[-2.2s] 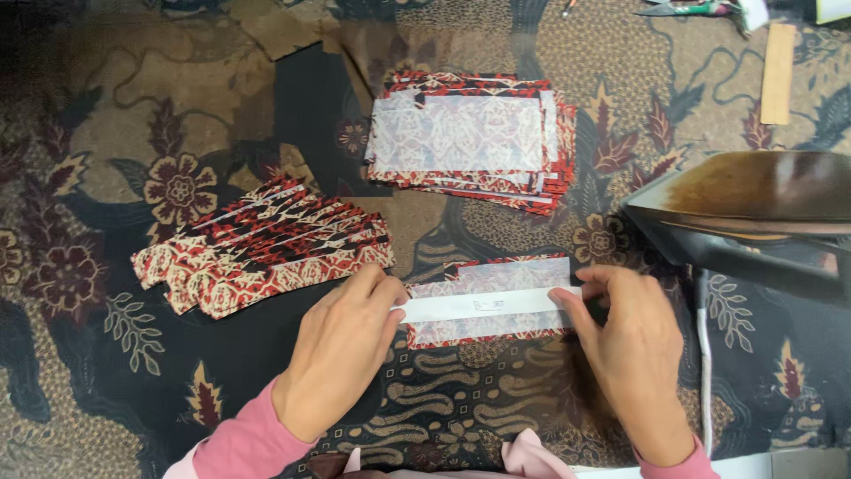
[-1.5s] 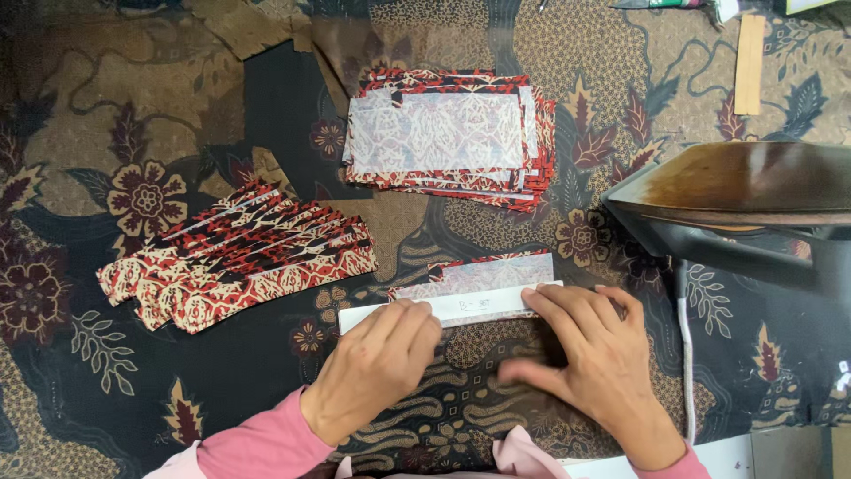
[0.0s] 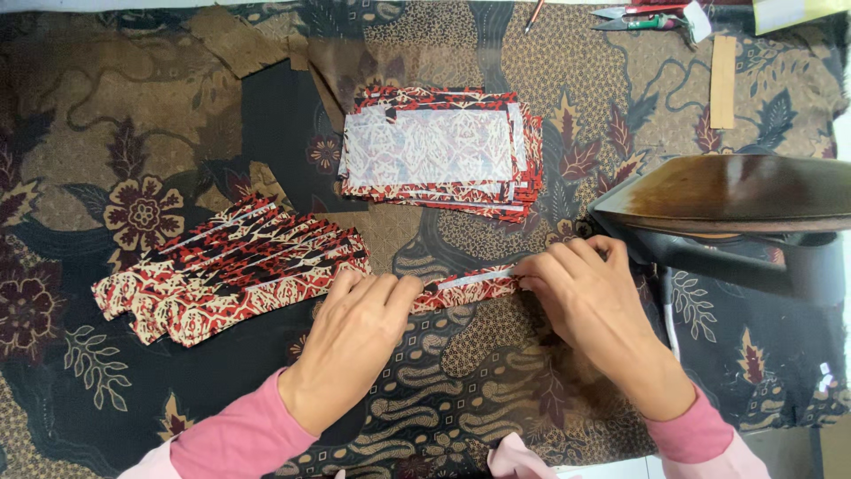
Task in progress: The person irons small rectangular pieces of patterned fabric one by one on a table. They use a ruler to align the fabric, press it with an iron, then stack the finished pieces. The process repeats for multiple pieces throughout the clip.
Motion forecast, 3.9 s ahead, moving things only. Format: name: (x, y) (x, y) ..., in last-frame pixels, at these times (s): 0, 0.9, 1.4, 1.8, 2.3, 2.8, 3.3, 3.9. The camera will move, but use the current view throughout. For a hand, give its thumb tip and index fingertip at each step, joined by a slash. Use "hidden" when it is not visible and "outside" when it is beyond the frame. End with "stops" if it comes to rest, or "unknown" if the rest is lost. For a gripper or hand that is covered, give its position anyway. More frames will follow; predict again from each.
white paper ruler strip: hidden (345, 325) (188, 392) stops
gray steel clothes iron: (729, 222) (729, 222) (729, 222) (729, 222) (630, 262) (521, 303) (488, 311) (487, 320)
red patterned fabric piece: (465, 287) (465, 291) (464, 290) (463, 291) (466, 293) (389, 319) hidden hidden
red patterned fabric piece: (428, 149) (428, 149) (428, 149) (428, 149) (428, 149) (428, 149) (433, 153) (446, 156)
left hand: (401, 317)/(414, 290) (325, 335)/(354, 310) (418, 381)/(433, 327) (460, 355)/(451, 288) (459, 355)/(452, 290) (369, 259)/(391, 236) (422, 203)/(419, 192) (432, 176)/(433, 175)
right hand: (531, 286)/(520, 271) (427, 389)/(437, 277) (430, 386)/(439, 278) (516, 356)/(570, 287) (630, 293)/(674, 277) (485, 348)/(510, 312) (461, 360)/(480, 319) (458, 356)/(477, 321)

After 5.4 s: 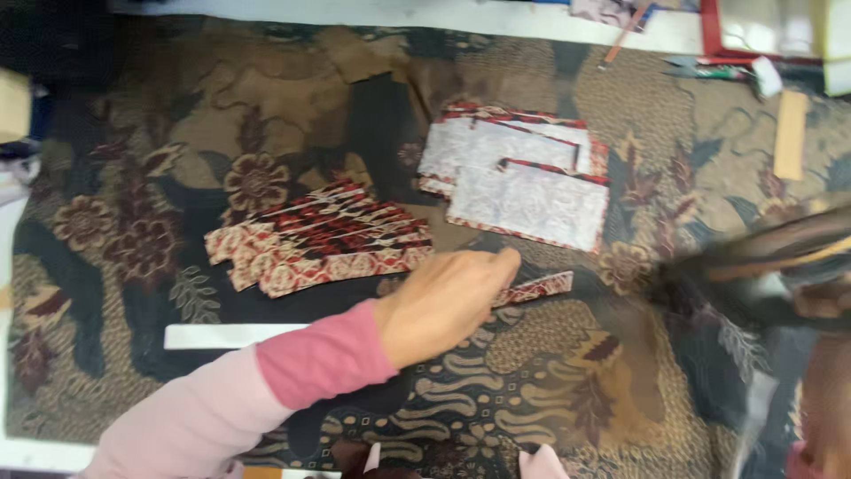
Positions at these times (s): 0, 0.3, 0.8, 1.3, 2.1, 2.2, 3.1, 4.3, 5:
white paper ruler strip: (266, 335) (266, 335) (255, 365) (436, 349) (506, 318) (509, 316) (502, 302) hidden (579, 268)
gray steel clothes iron: (771, 273) (753, 233) stops
red patterned fabric piece: (512, 293) (361, 263) (347, 277) stops
red patterned fabric piece: (528, 205) (528, 205) (518, 204) (523, 315) (523, 315) (523, 315) (523, 300) (526, 299) (523, 306)
left hand: (483, 298)/(493, 277) (329, 247)/(343, 230) (310, 360)/(312, 337) (485, 366)/(489, 349) (433, 324)/(430, 314) (432, 324)/(432, 313) (465, 338)/(474, 323) (460, 315)/(479, 292) (447, 315)/(465, 300)
right hand: (722, 277)/(726, 274) (723, 276)/(717, 295) (512, 286)/(525, 236) (557, 387)/(566, 340) (588, 329)/(633, 307) (588, 329)/(627, 311) (568, 335)/(575, 326) (583, 314)/(575, 290) (463, 394)/(491, 289)

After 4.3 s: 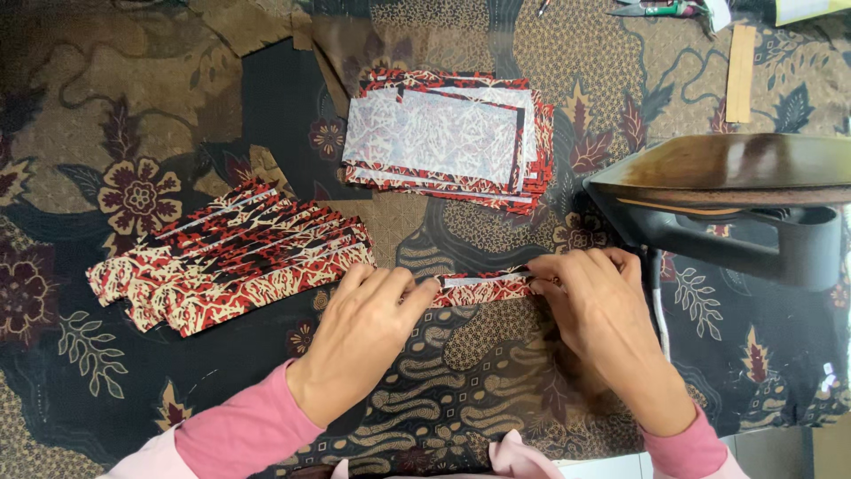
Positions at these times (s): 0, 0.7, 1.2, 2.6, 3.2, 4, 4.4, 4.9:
white paper ruler strip: hidden (541, 284) (220, 372) (160, 444) stops
gray steel clothes iron: (725, 202) (725, 202) (725, 202) (588, 297) (493, 313) (492, 308) (560, 309) (632, 311)
red patterned fabric piece: (481, 287) (478, 291) (470, 290) (442, 296) hidden hidden (418, 313) (476, 297)
red patterned fabric piece: (435, 137) (435, 137) (435, 137) (435, 137) (430, 145) (505, 143) (480, 169) (472, 170)
left hand: (410, 310)/(430, 282) (396, 314)/(414, 294) (160, 395)/(178, 348) (418, 348)/(442, 303) (418, 199)/(410, 193) (493, 215)/(474, 180) (439, 243)/(430, 238) (429, 295)/(450, 268)
right hand: (542, 289)/(532, 266) (423, 388)/(443, 273) (426, 384)/(442, 274) (548, 333)/(584, 304) (457, 359)/(473, 315) (455, 347)/(470, 314) (513, 339)/(543, 311) (575, 325)/(614, 303)

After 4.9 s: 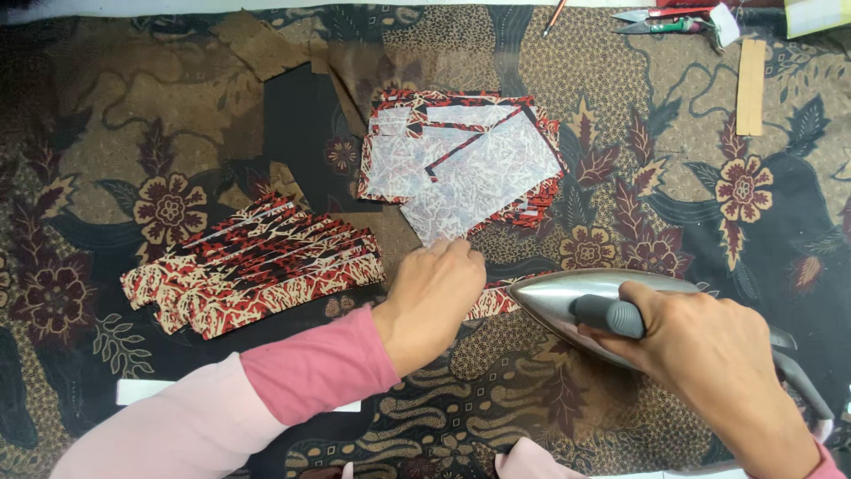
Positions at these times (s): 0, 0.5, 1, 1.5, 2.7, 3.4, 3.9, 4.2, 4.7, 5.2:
white paper ruler strip: (144, 391) (144, 391) (233, 397) (284, 366) (468, 341) (467, 332) (460, 330) hidden hidden hidden
gray steel clothes iron: (645, 317) (720, 242) (751, 229) stops
red patterned fabric piece: (489, 301) (440, 293) (296, 296) stops
red patterned fabric piece: (484, 180) (484, 180) (484, 180) (490, 303) (486, 329) (481, 324) (482, 318) (488, 315) (486, 315) (480, 312)
left hand: (443, 299)/(465, 273) (397, 296)/(414, 265) (293, 397)/(299, 347) (309, 358)/(307, 337) (403, 356)/(405, 337) (449, 384)/(444, 358) (427, 374)/(438, 347) (427, 370)/(439, 340) (433, 363)/(440, 337) (415, 340)/(426, 318)
right hand: (589, 332)/(629, 312) (723, 251)/(704, 240) (591, 318)/(576, 278) (508, 370)/(475, 334) (563, 315)/(589, 294) (525, 365)/(534, 312) (548, 331)/(541, 314) (549, 325)/(538, 310) (539, 337)/(526, 309) (548, 307)/(538, 294)

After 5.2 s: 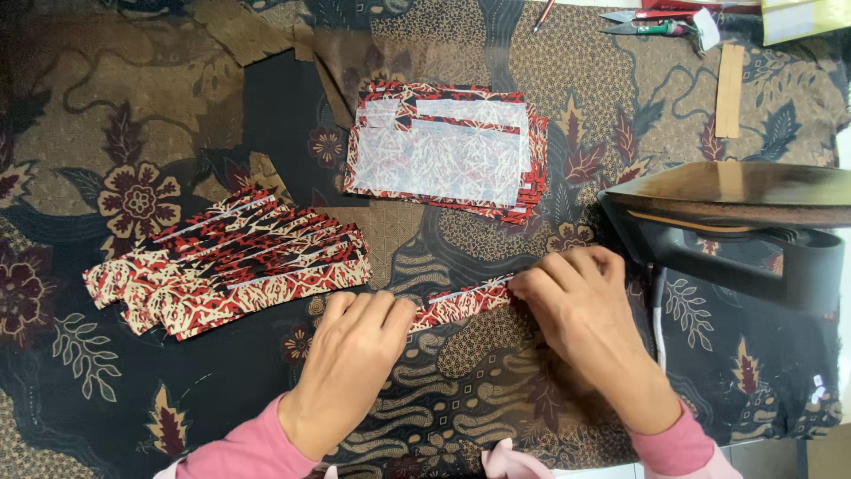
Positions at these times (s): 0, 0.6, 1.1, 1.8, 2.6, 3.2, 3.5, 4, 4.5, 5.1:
white paper ruler strip: hidden (507, 280) (201, 385) (181, 406) stops
gray steel clothes iron: (734, 229) (734, 229) (734, 229) (734, 229) (543, 301) (482, 312) (481, 311) (554, 309) (630, 315) (737, 247)
red patterned fabric piece: (463, 303) (465, 301) (466, 300) (458, 300) (419, 314) (419, 314) (419, 314) (419, 314) (480, 301) (420, 286)
red patterned fabric piece: (436, 165) (436, 165) (436, 165) (436, 165) (436, 165) (438, 165) (483, 173) (473, 211) stops
left hand: (397, 334)/(408, 310) (370, 343)/(401, 314) (194, 383)/(194, 358) (452, 361)/(451, 298) (379, 330)/(395, 319) (423, 205)/(416, 198) (449, 194)/(450, 188) (420, 280)/(424, 268) (431, 304)/(451, 286) (392, 305)/(394, 282)
right hand: (530, 298)/(520, 285) (418, 405)/(429, 289) (421, 399)/(438, 291) (620, 295)/(689, 282) (507, 344)/(537, 314) (445, 362)/(463, 325) (451, 363)/(462, 323) (511, 342)/(549, 317) (584, 336)/(625, 314) (744, 268)/(723, 273)

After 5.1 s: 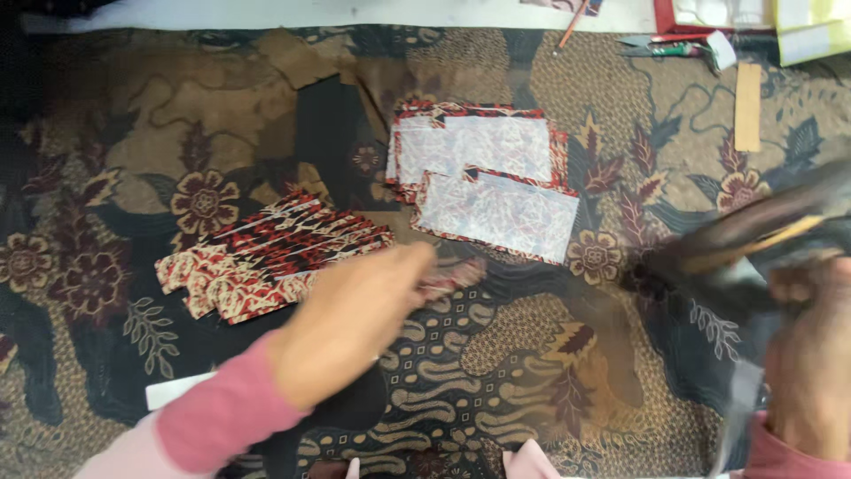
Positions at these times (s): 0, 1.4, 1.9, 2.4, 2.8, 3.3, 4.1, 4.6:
white paper ruler strip: (175, 390) (467, 357) (478, 338) (467, 336) (468, 337) (471, 332) (376, 352) hidden
gray steel clothes iron: (758, 246) (734, 217) stops
red patterned fabric piece: (439, 282) (317, 303) stops
red patterned fabric piece: (496, 214) (496, 214) (496, 214) (487, 328) (487, 319) (489, 318) stops
left hand: (413, 300)/(415, 278) (456, 364)/(456, 345) (415, 351)/(410, 345) (428, 387)/(443, 358) (438, 377)/(446, 351) (429, 380)/(445, 344) (438, 381)/(449, 341) (433, 368)/(444, 333)
right hand: (763, 266)/(746, 274) (565, 350)/(584, 321) (553, 323)/(601, 292) (555, 355)/(538, 330) (526, 382)/(542, 330) (544, 337)/(549, 322) (538, 350)/(531, 323) (554, 344)/(528, 315)

